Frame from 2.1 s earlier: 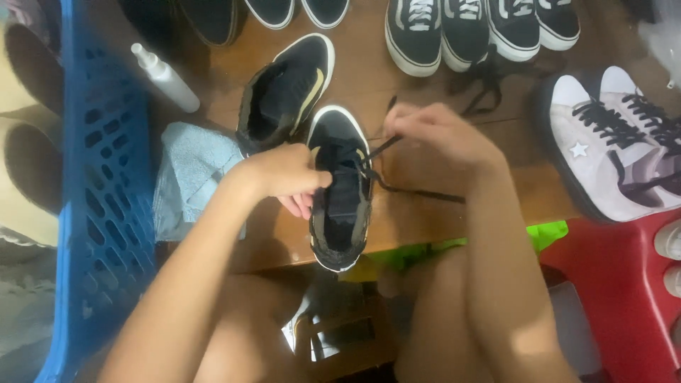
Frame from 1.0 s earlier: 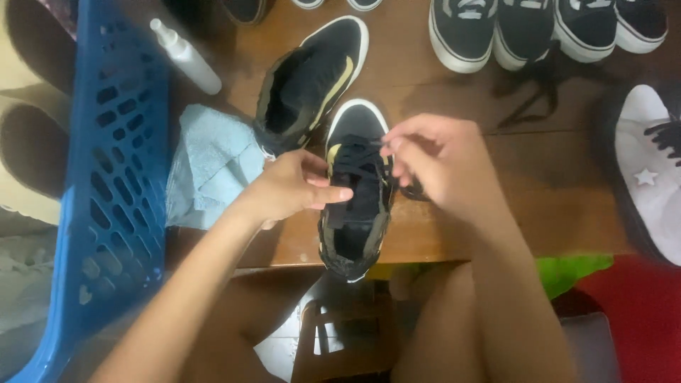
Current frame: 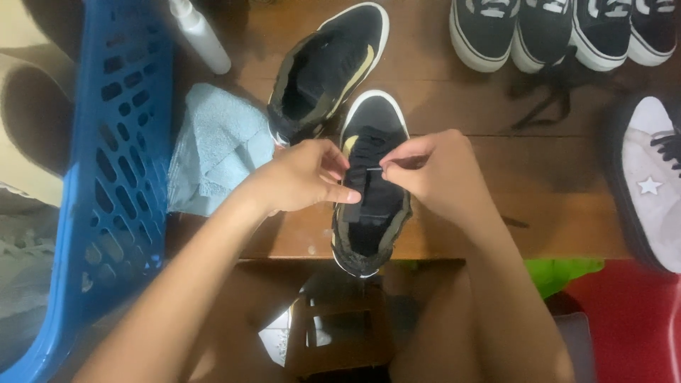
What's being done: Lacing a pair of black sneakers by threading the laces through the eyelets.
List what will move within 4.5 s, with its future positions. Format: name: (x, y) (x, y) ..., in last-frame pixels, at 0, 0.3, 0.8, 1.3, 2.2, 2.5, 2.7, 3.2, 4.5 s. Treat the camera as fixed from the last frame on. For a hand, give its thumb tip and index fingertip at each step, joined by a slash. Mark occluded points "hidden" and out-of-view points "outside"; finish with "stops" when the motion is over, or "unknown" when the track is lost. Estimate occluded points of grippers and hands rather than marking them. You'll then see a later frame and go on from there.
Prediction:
left hand: (357, 203)/(344, 171) (357, 202)/(345, 172) (358, 201)/(345, 173) (359, 200)/(344, 172) (360, 199)/(344, 172) (360, 202)/(346, 173) (360, 206)/(346, 172) (350, 186)/(354, 172) (354, 187)/(351, 168)
right hand: (384, 167)/(380, 163) (382, 168)/(377, 164) (385, 166)/(376, 162) (382, 162)/(375, 158) (369, 166)/(368, 165) (373, 169)/(372, 162) (377, 165)/(374, 167) stops

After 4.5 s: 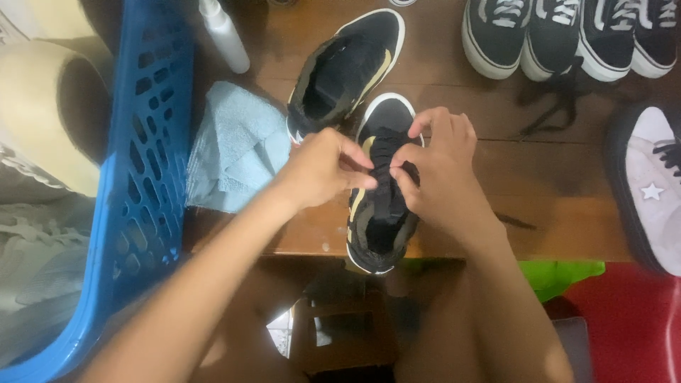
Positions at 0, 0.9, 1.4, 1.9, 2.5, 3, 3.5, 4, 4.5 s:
left hand: (372, 186)/(368, 167) (361, 178)/(363, 175) (362, 170)/(362, 172) (375, 172)/(374, 170) (347, 185)/(344, 165) (347, 185)/(337, 182) (348, 180)/(341, 185) (344, 169)/(343, 168) (362, 177)/(362, 173)
right hand: (394, 167)/(401, 172) (390, 172)/(397, 176) (387, 177)/(395, 177) (379, 188)/(394, 176) (380, 204)/(400, 150) (386, 213)/(414, 133) (389, 217)/(427, 117) (400, 220)/(426, 134) (391, 178)/(394, 164)

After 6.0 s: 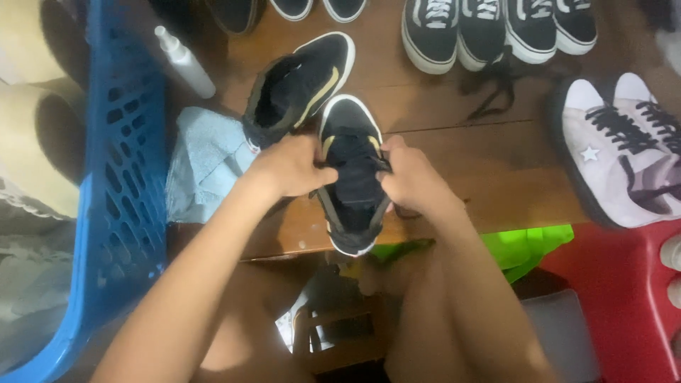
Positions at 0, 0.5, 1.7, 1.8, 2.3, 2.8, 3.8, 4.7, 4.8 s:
black shoelace: (352, 161) (350, 156) (331, 112) (338, 112) (356, 152) (387, 125) (343, 141) (365, 148) (366, 150)
left hand: (341, 178)/(323, 170) (338, 161)/(312, 179) (311, 77)/(298, 86) (328, 98)/(313, 101) (330, 111)/(351, 124) (365, 131)/(372, 147) (337, 141)/(339, 151) (353, 150)/(351, 152) (354, 152)/(355, 155)
right hand: (377, 178)/(382, 152) (372, 172)/(385, 163) (336, 127)/(337, 144) (340, 151)/(336, 160) (359, 145)/(364, 164) (399, 117)/(405, 139) (351, 141)/(351, 171) (374, 167)/(381, 142) (384, 168)/(385, 139)

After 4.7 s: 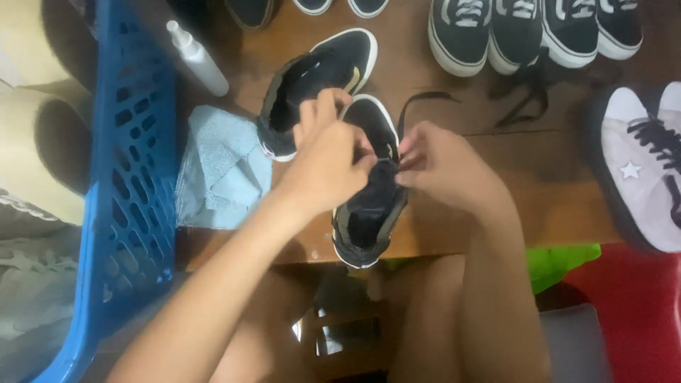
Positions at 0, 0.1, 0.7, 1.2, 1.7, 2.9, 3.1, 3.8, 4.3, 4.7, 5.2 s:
black shoelace: (386, 161) (388, 163) (397, 164) (400, 165) (397, 166) (394, 165) (396, 166) (391, 163) (390, 158) (386, 164) (385, 163)
left hand: (374, 163)/(372, 164) (375, 164)/(375, 167) (388, 176)/(382, 174) (389, 176)/(384, 173) (352, 207)/(338, 153) (354, 224)/(334, 204) (353, 224)/(336, 202) (352, 207)/(330, 186) (353, 185)/(342, 164) (340, 188)/(347, 172) (327, 184)/(337, 173)
right hand: (395, 180)/(403, 153) (405, 182)/(408, 150) (412, 177)/(404, 154) (402, 176)/(405, 159) (499, 168)/(502, 161) (432, 168)/(432, 184) (433, 171)/(433, 188) (415, 158)/(417, 176) (394, 165)/(397, 155) (403, 167)/(398, 157) (402, 173)/(404, 161)

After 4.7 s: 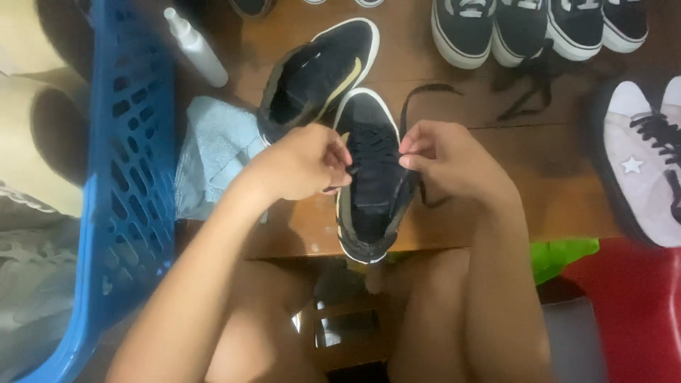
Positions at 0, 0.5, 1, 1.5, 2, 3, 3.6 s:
black shoelace: (387, 157) (387, 157) (391, 160) (396, 158) (404, 160) (412, 149) (409, 154)
left hand: (342, 182)/(349, 166) (328, 178)/(338, 166) (327, 179)/(336, 171) (357, 166)/(349, 164) (365, 168)/(340, 167) (370, 178)/(341, 185) (369, 190)/(342, 186)
right hand: (404, 161)/(400, 151) (404, 167)/(406, 155) (445, 166)/(438, 177) (409, 172)/(403, 171) (410, 162)/(405, 182) (552, 58)/(540, 57) (527, 61)/(526, 60)

